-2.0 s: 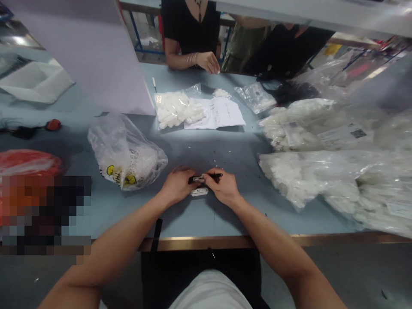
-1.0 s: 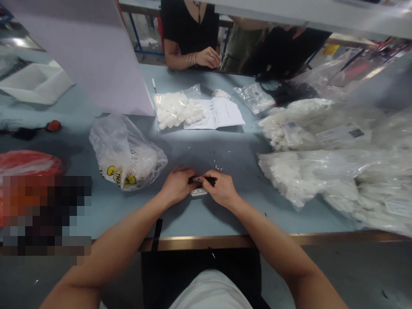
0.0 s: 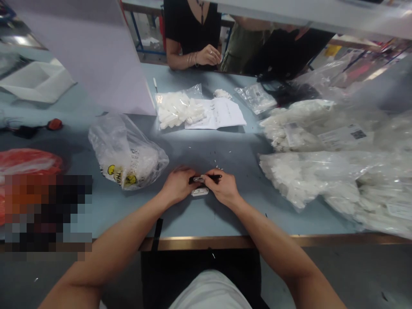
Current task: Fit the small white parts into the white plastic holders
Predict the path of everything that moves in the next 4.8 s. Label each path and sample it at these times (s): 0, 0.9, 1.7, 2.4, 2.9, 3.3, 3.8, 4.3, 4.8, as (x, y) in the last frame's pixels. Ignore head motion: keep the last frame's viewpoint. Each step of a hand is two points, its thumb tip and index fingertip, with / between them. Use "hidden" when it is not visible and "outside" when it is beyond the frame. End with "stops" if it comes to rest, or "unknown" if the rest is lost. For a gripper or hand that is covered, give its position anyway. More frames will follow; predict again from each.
black tweezers: (213, 177) (210, 179) (210, 178) (212, 177) (210, 177) (209, 177) (210, 178) (235, 168) (235, 168)
right hand: (203, 176)/(203, 179) (203, 178)/(201, 181) (203, 177)/(201, 179) (202, 177)/(202, 179) (202, 177)/(201, 179) (201, 177)/(200, 179) (201, 177)/(200, 179) (225, 165)/(224, 167) (226, 165)/(225, 166)

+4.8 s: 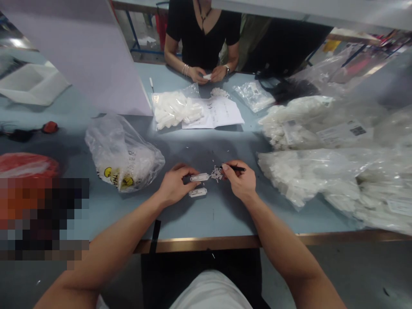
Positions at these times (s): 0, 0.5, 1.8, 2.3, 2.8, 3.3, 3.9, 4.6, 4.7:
black tweezers: (233, 168) (232, 168) (221, 178) (220, 179) stops
white oblong plastic holder: (200, 178) (200, 178) (184, 168) stops
left hand: (197, 181)/(199, 174) (199, 182)/(198, 175) (198, 193)/(196, 188) stops
right hand: (224, 165)/(223, 166) (223, 166)/(222, 167) (212, 179)/(212, 177) (212, 180)/(213, 182) (211, 182)/(212, 184) stops

